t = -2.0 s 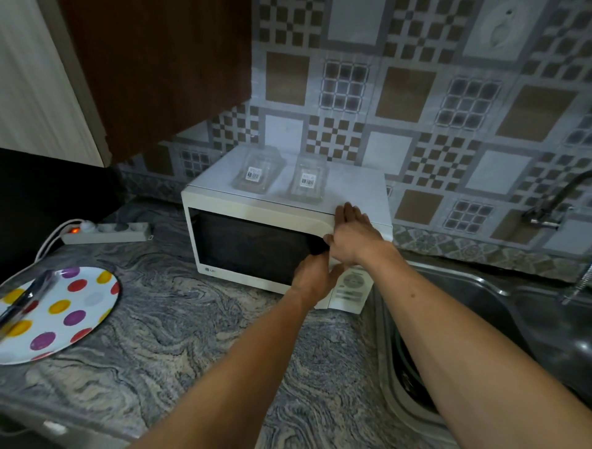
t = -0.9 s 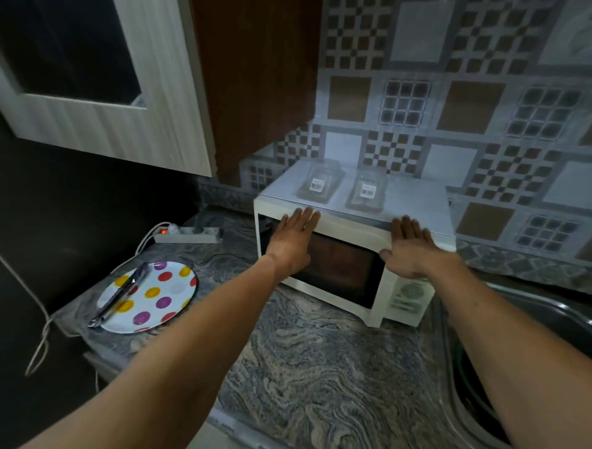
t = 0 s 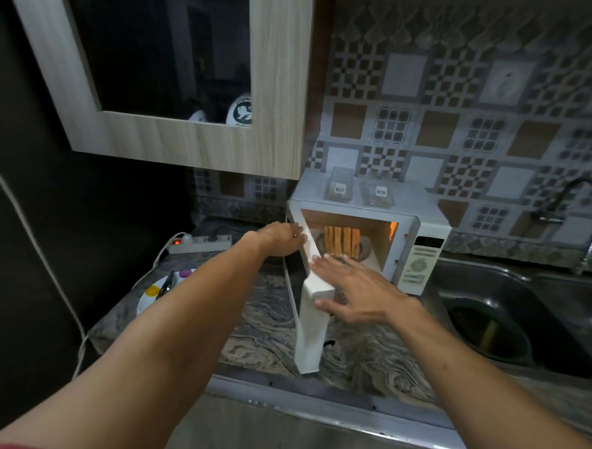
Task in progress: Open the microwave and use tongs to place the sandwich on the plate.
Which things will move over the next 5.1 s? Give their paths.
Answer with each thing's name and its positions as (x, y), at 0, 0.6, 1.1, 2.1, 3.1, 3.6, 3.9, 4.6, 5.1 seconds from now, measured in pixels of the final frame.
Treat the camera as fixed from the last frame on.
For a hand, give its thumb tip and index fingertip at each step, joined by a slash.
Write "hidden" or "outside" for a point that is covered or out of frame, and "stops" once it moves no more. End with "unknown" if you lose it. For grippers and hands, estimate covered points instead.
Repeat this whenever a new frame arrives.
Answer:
white microwave door with dark window: (303, 287) (271, 282) (275, 271) stops
polka-dot plate: (162, 291) (162, 291) (162, 291) (188, 299) (175, 320) (191, 433) outside (356, 399) (363, 350)
metal tongs: (166, 285) (166, 285) (166, 285) (166, 285) (143, 322) (148, 432) outside (322, 386) (336, 342)
left hand: (303, 236)/(299, 226) (281, 235)/(277, 231) (171, 259)/(169, 269) (151, 287)/(148, 293) (122, 298)/(127, 304) (126, 394)/(133, 399) (188, 422)/(191, 427) (305, 347)/(305, 354) (319, 316)/(318, 321)
right hand: (315, 298)/(310, 258) (265, 280)/(260, 270) (215, 236)/(219, 238) (227, 298)/(231, 304) (226, 309)/(226, 318) (260, 436)/(260, 439) outside (422, 421)/(414, 424) (410, 361)/(408, 364)

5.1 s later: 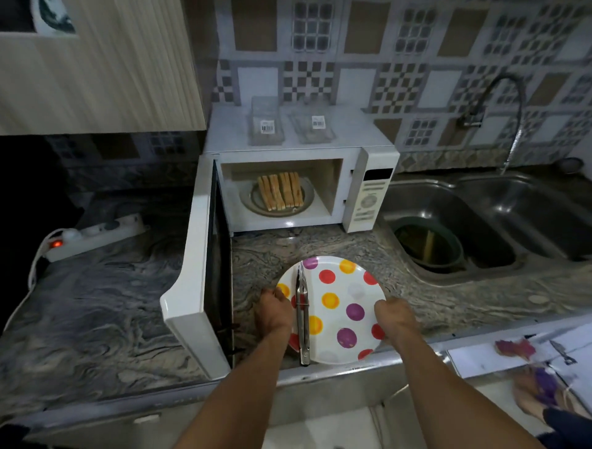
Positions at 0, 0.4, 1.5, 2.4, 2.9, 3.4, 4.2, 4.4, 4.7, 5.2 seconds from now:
polka-dot plate: (331, 309) (319, 281) (313, 270) stops
metal tongs: (302, 313) (297, 291) (306, 286) (324, 260) (331, 225) (320, 202) (313, 198) (313, 200) (310, 200) (316, 197)
triangular sandwich half: (296, 189) (296, 189) (296, 189) (296, 189) (296, 189) (296, 189) (296, 189) (296, 189) (298, 185) (306, 182)
left hand: (277, 290)/(277, 295) (271, 272)/(267, 283) (296, 253)/(285, 261) (311, 237)/(314, 244) (285, 250)/(273, 252) (269, 263)/(261, 256) stops
right hand: (380, 309)/(376, 309) (358, 265)/(357, 268) (302, 288)/(313, 287) (339, 269)/(332, 272) (336, 228)/(337, 251) (317, 207)/(328, 213) (309, 202)/(320, 208) (311, 205)/(322, 212) (310, 206)/(322, 210) (316, 203)/(325, 209)

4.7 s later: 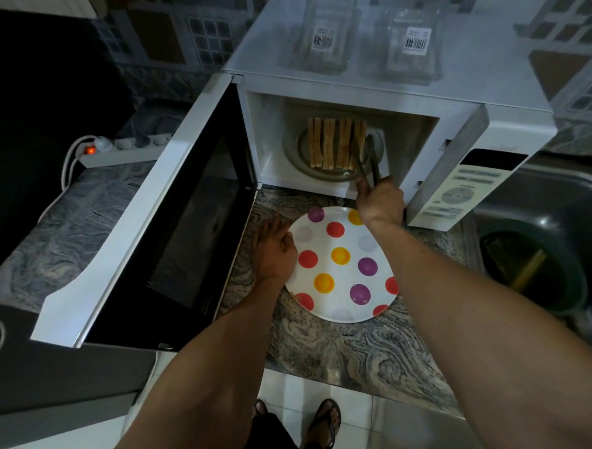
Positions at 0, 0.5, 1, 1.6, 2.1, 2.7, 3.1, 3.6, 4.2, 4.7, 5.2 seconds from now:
metal tongs: (367, 169) (376, 167) (380, 231) (382, 294) (387, 280) (363, 175) (355, 168) (359, 169) (362, 251) (365, 284) (362, 284)
triangular sandwich half: (360, 141) (370, 141) (373, 200) (371, 271) stops
triangular sandwich half: (344, 144) (344, 144) (344, 144) (344, 144) (344, 144) (344, 144) (344, 144) (355, 141) (350, 212) (357, 261) (352, 272)
right hand: (364, 178)/(380, 186) (372, 177)/(384, 186) (380, 251)/(398, 260) (382, 319)/(402, 325) (389, 305)/(408, 304) (358, 184)/(376, 193) (352, 179)/(372, 184) (363, 179)/(374, 192) (365, 271)/(384, 272) (365, 308)/(385, 317) (359, 310)/(386, 309)

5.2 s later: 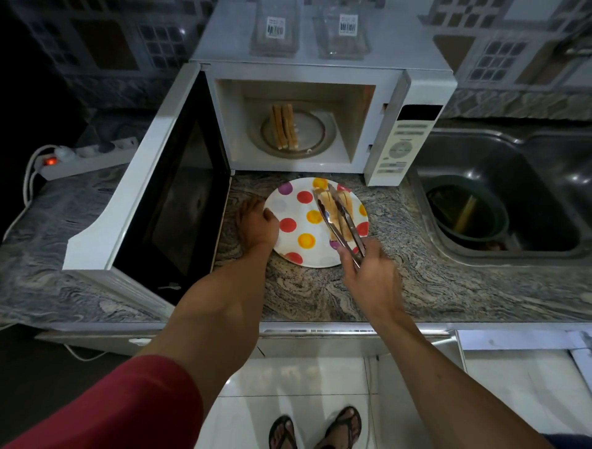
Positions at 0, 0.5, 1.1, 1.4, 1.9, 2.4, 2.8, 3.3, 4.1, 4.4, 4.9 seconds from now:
metal tongs: (340, 227) (328, 223) (302, 137) (299, 138) (302, 147) (301, 135) (315, 159) (326, 232) (334, 232) (307, 221) (306, 206)
triangular sandwich half: (290, 126) (290, 126) (290, 126) (290, 126) (290, 126) (295, 119) (302, 128) (314, 209) (321, 208) stops
right hand: (342, 247)/(363, 244) (330, 236)/(348, 235) (301, 145)/(315, 153) (297, 145)/(311, 154) (301, 155)/(317, 162) (305, 146)/(314, 153) (318, 170)/(332, 177) (331, 253)/(346, 249) (336, 251)/(352, 246) (311, 239)/(330, 234) (311, 221)/(325, 220)

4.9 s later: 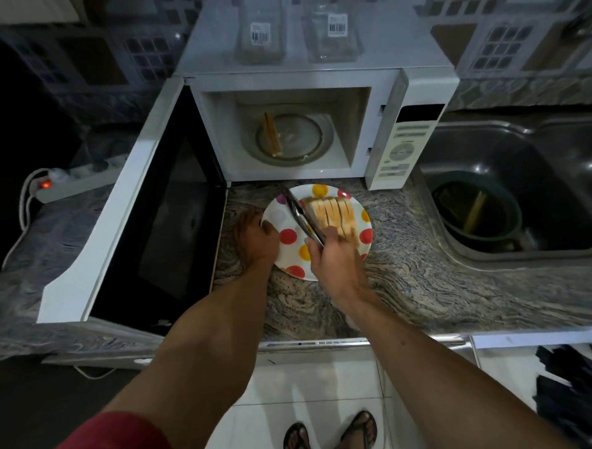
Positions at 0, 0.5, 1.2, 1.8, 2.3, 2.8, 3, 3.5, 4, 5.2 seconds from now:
metal tongs: (304, 219) (281, 147) (291, 158) (316, 244) (317, 239) (307, 222) (299, 234) (314, 235) (321, 251) (290, 239)
triangular sandwich half: (272, 133) (272, 133) (281, 139) (306, 221) stops
left hand: (265, 227)/(264, 220) (265, 225)/(263, 219) (267, 226)/(262, 217) (265, 227)/(262, 218) (265, 225)/(263, 217) (265, 226)/(263, 217) (263, 228)/(262, 217) (267, 218)/(269, 217) (298, 211)/(304, 215) (293, 222)/(290, 230)
right hand: (310, 236)/(325, 232) (274, 156)/(287, 161) (293, 167)/(304, 173) (320, 260)/(339, 255) (321, 255)/(338, 253) (311, 245)/(331, 237) (305, 252)/(323, 244) (320, 254)/(335, 249) (324, 279)/(332, 277) (297, 269)/(300, 264)

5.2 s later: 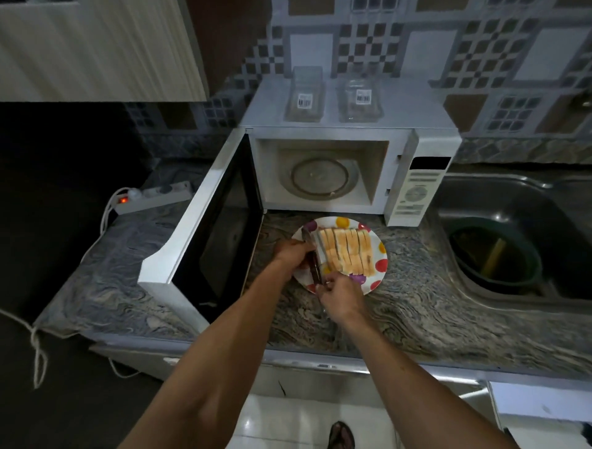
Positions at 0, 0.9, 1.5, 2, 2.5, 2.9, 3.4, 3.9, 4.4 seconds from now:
polka-dot plate: (338, 256) (338, 256) (339, 258) (332, 298) (306, 413) outside (93, 440) (104, 329) (139, 271)
metal tongs: (313, 261) (315, 262) (314, 265) (305, 300) (274, 414) outside outside (77, 345) (118, 279)
triangular sandwich half: (366, 252) (366, 252) (366, 252) (368, 291) (351, 398) (256, 444) (137, 408) (138, 310) (169, 262)
triangular sandwich half: (354, 252) (354, 252) (355, 252) (352, 291) (330, 406) outside (106, 428) (114, 317) (150, 263)
triangular sandwich half: (342, 251) (342, 251) (344, 251) (337, 292) (310, 414) outside (77, 444) (94, 324) (132, 263)
triangular sandwich half: (329, 249) (329, 249) (332, 249) (321, 293) (283, 426) outside outside (54, 336) (102, 263)
left hand: (316, 246)/(313, 253) (304, 236)/(295, 238) (292, 256)/(286, 256) (274, 289)/(277, 283) (237, 402)/(243, 389) outside outside (32, 348)/(44, 340) (90, 268)/(95, 269)
right hand: (316, 285)/(319, 282) (385, 225)/(390, 236) (384, 251)/(379, 254) (388, 290)/(383, 288) (382, 401)/(381, 394) (283, 433)/(283, 418) (172, 388)/(169, 386) (165, 297)/(167, 294) (190, 254)/(196, 259)

